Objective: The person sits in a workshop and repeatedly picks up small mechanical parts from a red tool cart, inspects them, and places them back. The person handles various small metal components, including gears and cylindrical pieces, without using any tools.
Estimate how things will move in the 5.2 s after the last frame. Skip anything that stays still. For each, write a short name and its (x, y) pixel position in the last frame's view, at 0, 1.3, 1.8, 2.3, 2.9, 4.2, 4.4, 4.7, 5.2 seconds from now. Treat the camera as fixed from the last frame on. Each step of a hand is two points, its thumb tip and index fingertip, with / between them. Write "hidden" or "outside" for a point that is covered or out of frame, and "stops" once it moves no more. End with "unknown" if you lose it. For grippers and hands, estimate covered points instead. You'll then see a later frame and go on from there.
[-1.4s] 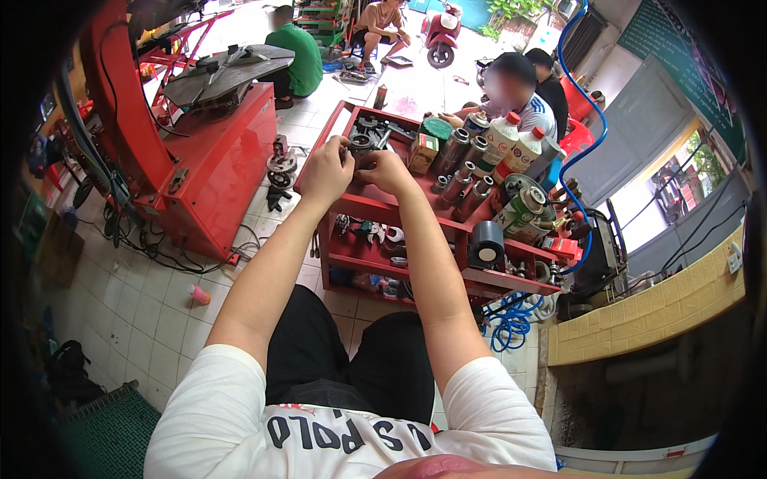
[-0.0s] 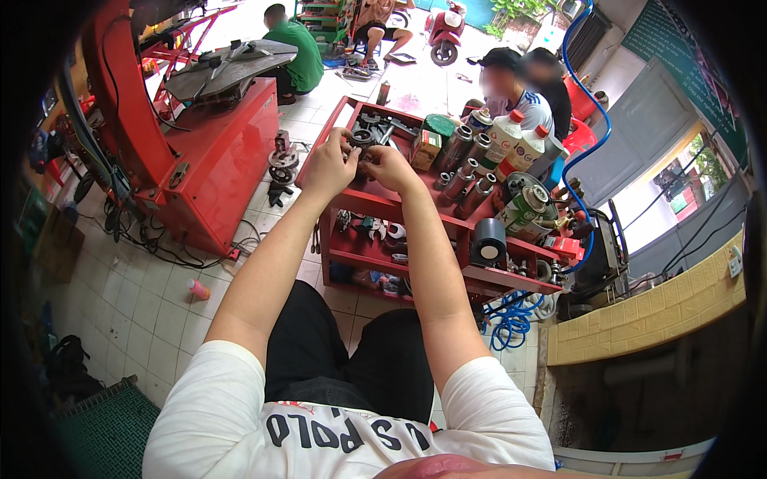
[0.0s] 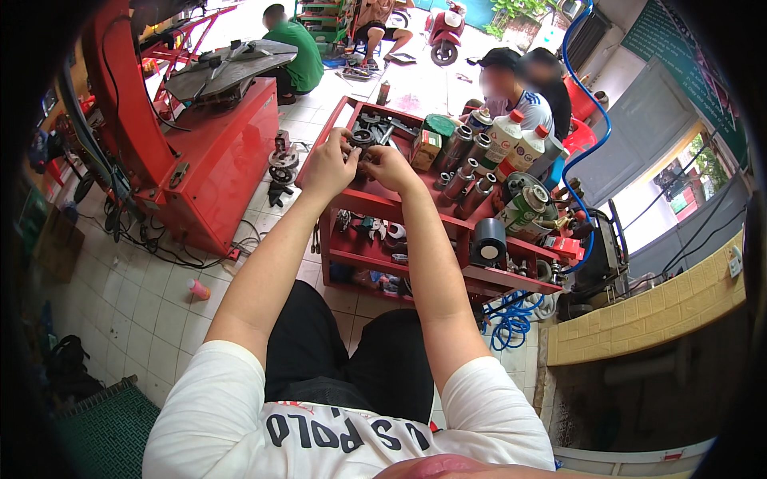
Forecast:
left hand: (357, 150)/(348, 135) (365, 149)/(344, 139) (372, 151)/(352, 142) (374, 152)/(353, 143) (369, 150)/(347, 132) (378, 161)/(350, 145) (375, 165)/(350, 148) (378, 175)/(354, 151) (363, 152)/(365, 144)
right hand: (360, 165)/(360, 162) (356, 167)/(354, 161) (355, 168)/(353, 165) (353, 168)/(352, 166) (356, 166)/(356, 161) (372, 153)/(365, 163) (361, 153)/(360, 163) (360, 161)/(356, 167) (370, 155)/(374, 157)

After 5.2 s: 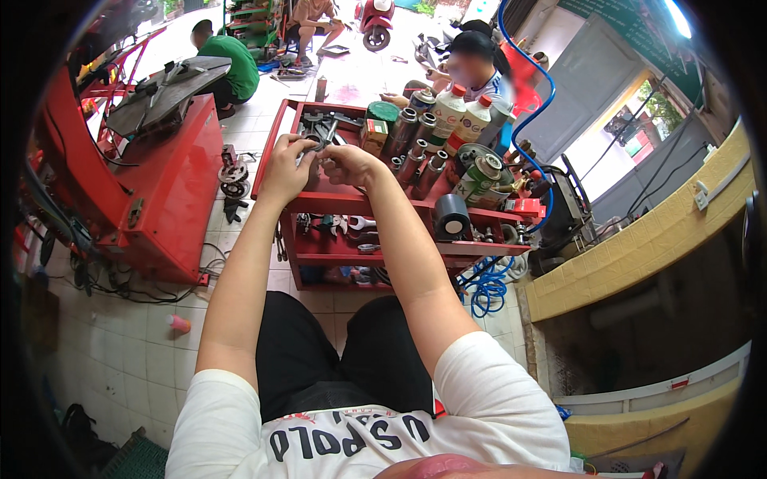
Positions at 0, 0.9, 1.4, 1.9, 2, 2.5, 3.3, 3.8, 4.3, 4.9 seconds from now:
right hand: (319, 154)/(324, 155) (328, 168)/(336, 161) (330, 165)/(339, 162) (330, 165)/(340, 163) (329, 164)/(339, 162) (331, 161)/(339, 161) (329, 162)/(338, 160) (333, 161)/(337, 162) stops

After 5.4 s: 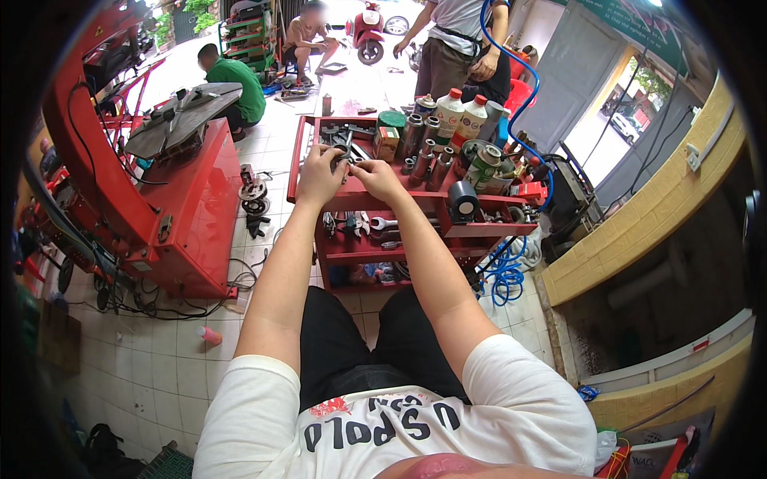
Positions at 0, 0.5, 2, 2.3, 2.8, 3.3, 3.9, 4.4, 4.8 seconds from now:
dark metal gear shaft with round bearing: (339, 159) (341, 159) (344, 158) (344, 159) (344, 160) (345, 165) (352, 156) stops
left hand: (343, 161)/(340, 152) (343, 164)/(341, 154) (347, 169)/(342, 154) (352, 174)/(342, 154) (350, 175)/(342, 146) (352, 185)/(341, 151) (359, 177)/(352, 143) (358, 179)/(353, 144) (357, 179)/(358, 147)
right hand: (350, 168)/(351, 170) (373, 156)/(365, 148) (352, 169)/(358, 167) (354, 168)/(358, 166) (361, 162)/(360, 160) (358, 165)/(357, 163) (362, 159)/(362, 155) (361, 159)/(357, 156) (357, 163)/(355, 156)

